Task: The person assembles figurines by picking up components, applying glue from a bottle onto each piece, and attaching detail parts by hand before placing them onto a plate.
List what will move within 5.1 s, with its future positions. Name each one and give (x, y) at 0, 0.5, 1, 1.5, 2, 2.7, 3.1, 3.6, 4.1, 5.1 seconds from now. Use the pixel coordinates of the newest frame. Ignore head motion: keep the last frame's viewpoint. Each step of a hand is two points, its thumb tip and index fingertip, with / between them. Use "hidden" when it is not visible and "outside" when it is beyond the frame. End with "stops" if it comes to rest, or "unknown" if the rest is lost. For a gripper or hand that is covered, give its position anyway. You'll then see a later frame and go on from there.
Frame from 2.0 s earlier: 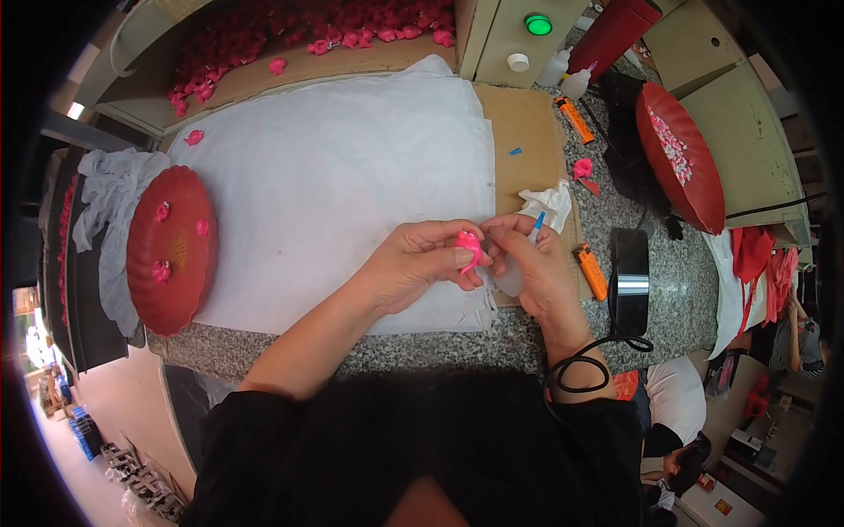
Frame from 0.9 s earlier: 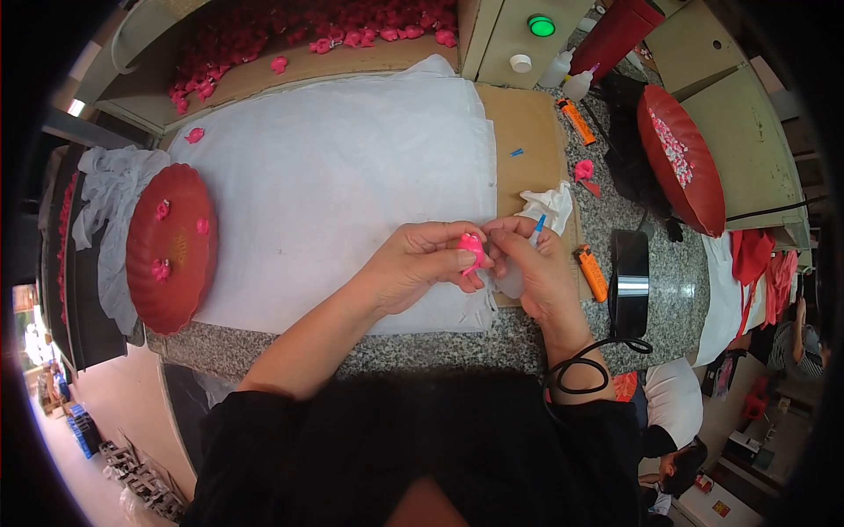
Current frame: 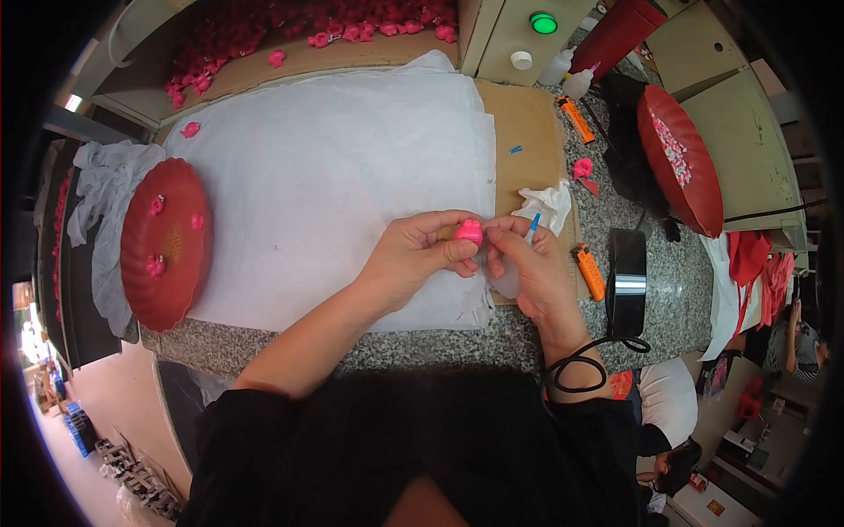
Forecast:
pink figurine: (468, 233) (468, 233) (464, 235) (464, 235) (463, 238) (482, 241) (445, 225) (437, 232) (459, 241) (452, 231)
glue bottle with blue nozzle: (510, 271) (508, 273) (505, 275) (505, 274) (510, 277) (516, 280) (489, 248) (486, 259) (518, 261) (501, 253)
right hand: (495, 230)/(483, 233) (488, 238)/(480, 239) (483, 240)/(474, 241) (480, 241)/(475, 243) unknown

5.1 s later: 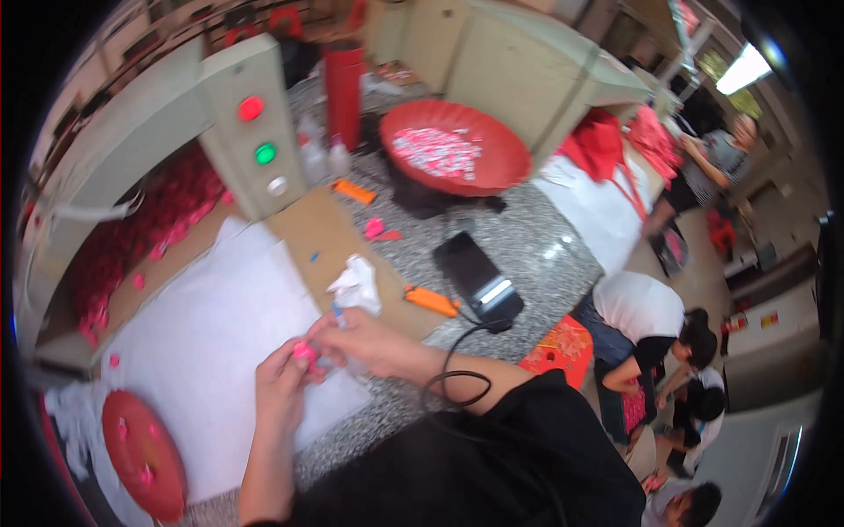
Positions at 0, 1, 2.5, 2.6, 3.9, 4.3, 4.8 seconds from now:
glue bottle with blue nozzle: (348, 343) (357, 357) (311, 301) (324, 305) (347, 356) (356, 355) (355, 358)
left hand: (307, 358)/(314, 343) (318, 355)/(325, 338) (320, 348)/(324, 327) (321, 352)/(325, 332) (303, 355)/(308, 342) (319, 354)/(326, 336) (317, 353)/(325, 336)
right hand: (319, 338)/(312, 343) (328, 339)/(326, 347) (278, 293)/(269, 251) (290, 310)/(280, 279) (311, 353)/(311, 362) (324, 347)/(318, 347) (326, 349)/(319, 348)

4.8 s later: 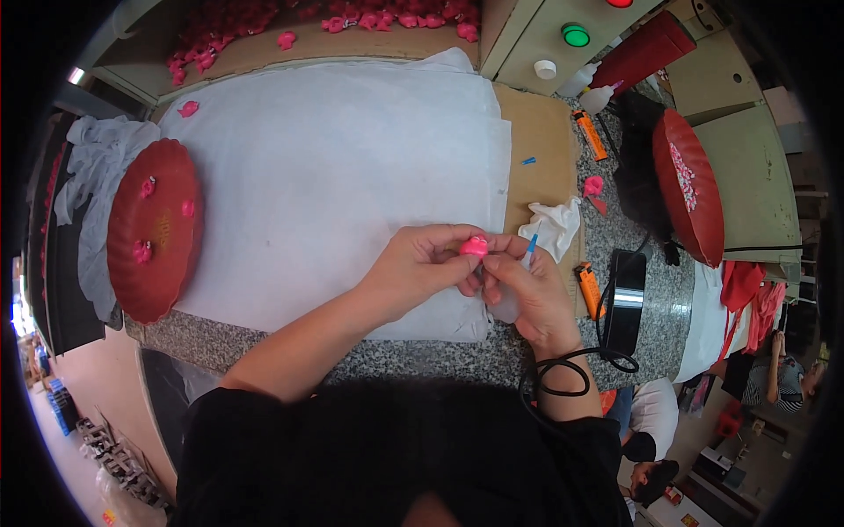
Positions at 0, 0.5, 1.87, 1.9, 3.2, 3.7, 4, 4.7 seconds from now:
pink figurine: (475, 248) (467, 241) hidden hidden (461, 236) (488, 240) (486, 228) (376, 194)
glue bottle with blue nozzle: (512, 291) (501, 270) (471, 209) (470, 209) (474, 238) (515, 279) stops
left hand: (480, 257)/(494, 244) (463, 245)/(468, 245) (431, 203)/(437, 210) (430, 202)/(436, 208) (428, 223)/(436, 209) (491, 260)/(510, 249) (493, 248)/(506, 236) (378, 189)/(402, 159)
right hand: (491, 260)/(478, 250) (472, 250)/(462, 262) (437, 220)/(435, 229) (435, 220)/(433, 229) (448, 247)/(444, 252) (501, 245)/(498, 242) (507, 237)/(504, 235) (513, 238)/(502, 234)

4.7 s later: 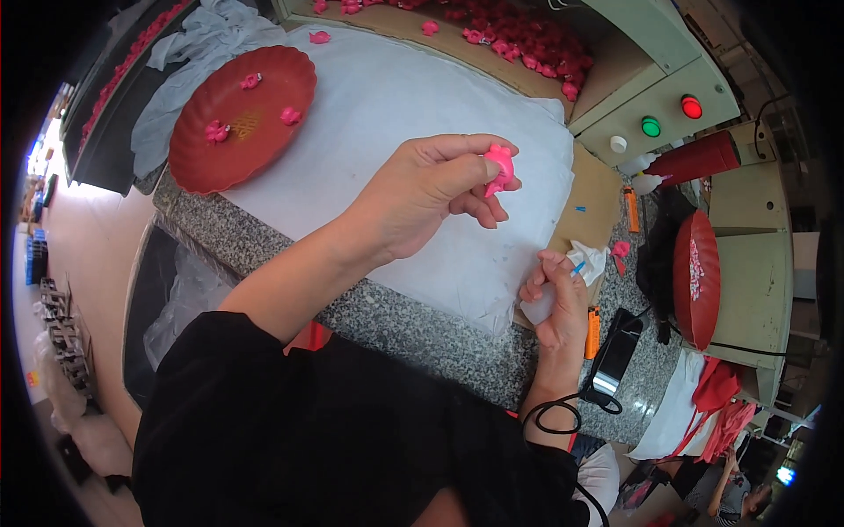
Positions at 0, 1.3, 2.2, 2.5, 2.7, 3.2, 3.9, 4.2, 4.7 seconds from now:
pink figurine: (498, 167) (241, 106) stops
pink figurine: hidden hidden (507, 47) (515, 185) (556, 239) (540, 257) (531, 261) stops
glue bottle with blue nozzle: (543, 299) (554, 285) (547, 258) (546, 253) (552, 289) (558, 288) (552, 290) stops
left hand: (501, 165)/(515, 156) (536, 41)/(542, 41) (500, 37)/(502, 34) (516, 189)/(516, 174) (538, 249)/(561, 232) (530, 228)/(537, 247) (539, 244)/(536, 264) stops
right hand: (552, 261)/(543, 256) (541, 276)/(553, 260) (533, 255)/(540, 244) (534, 237)/(519, 239) (564, 253)/(551, 247) (531, 271)/(547, 257) (522, 275)/(540, 261) stops

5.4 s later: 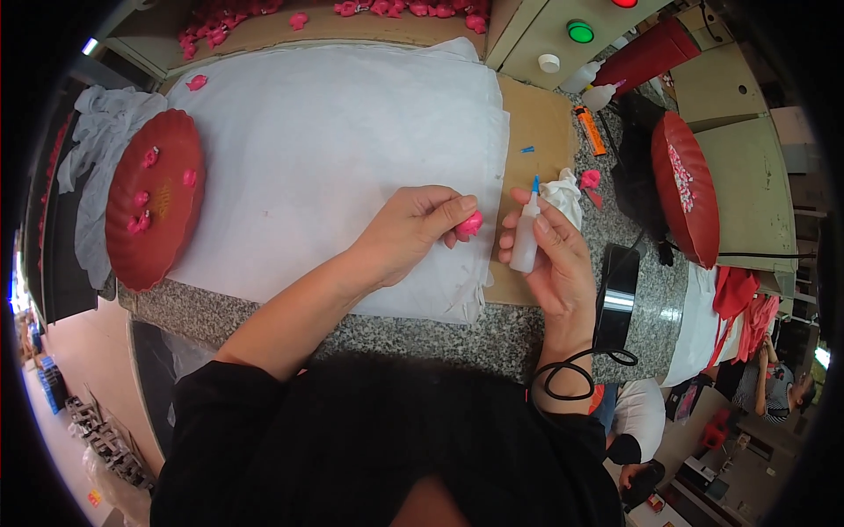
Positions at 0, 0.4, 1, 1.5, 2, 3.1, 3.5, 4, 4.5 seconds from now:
glue bottle with blue nozzle: (526, 238) (537, 234) (561, 221) (569, 223) (561, 246) stops
left hand: (474, 204)/(481, 222) (479, 207)/(473, 228) (473, 201)/(471, 222) (475, 205)/(469, 226) (477, 207)/(466, 227) (478, 216)/(463, 232) (477, 216)/(465, 231) (478, 216)/(464, 232) (475, 207)/(461, 226)
right hand: (541, 220)/(521, 196) (550, 219)/(529, 197) (567, 223)/(562, 202) (592, 216)/(572, 209) (553, 236)/(564, 230) (539, 239)/(559, 233) (529, 239)/(555, 233) (530, 238)/(552, 232) (539, 236)/(557, 234)

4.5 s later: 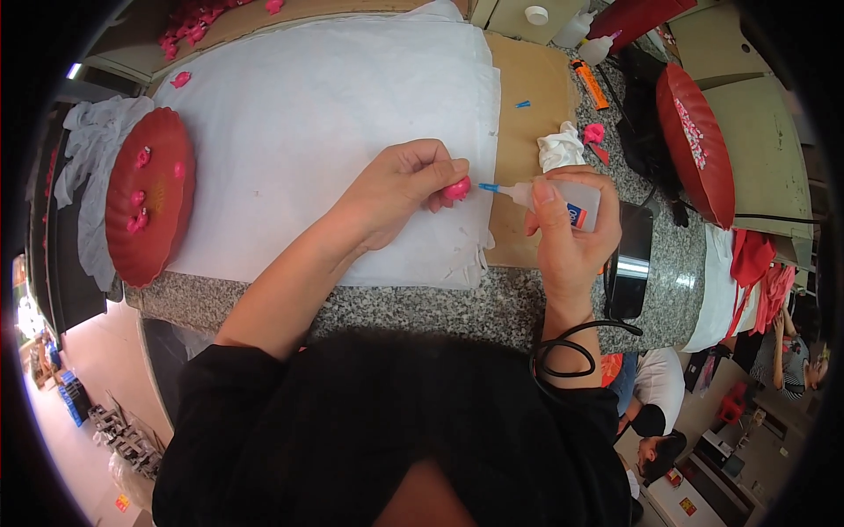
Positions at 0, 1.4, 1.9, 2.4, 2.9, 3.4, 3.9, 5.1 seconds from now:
pink figurine: (456, 187) (458, 182) (458, 177) (456, 178) (458, 174) (460, 170) hidden (469, 178)
glue bottle with blue nozzle: (559, 203) (602, 166) (579, 61) (561, 45) (573, 140) (512, 193) (512, 192) (518, 210)
crumpled white tissue: (561, 148) (561, 148) (557, 156) (554, 163) (551, 169) (464, 218) (465, 202) (568, 190)
right hand: (537, 190)/(558, 187) (596, 165)/(605, 146) (544, 37)/(558, 43) (536, 18)/(547, 31) (558, 131)/(572, 130) (476, 187)/(474, 182) (475, 182)/(481, 178) (505, 175)/(490, 183)

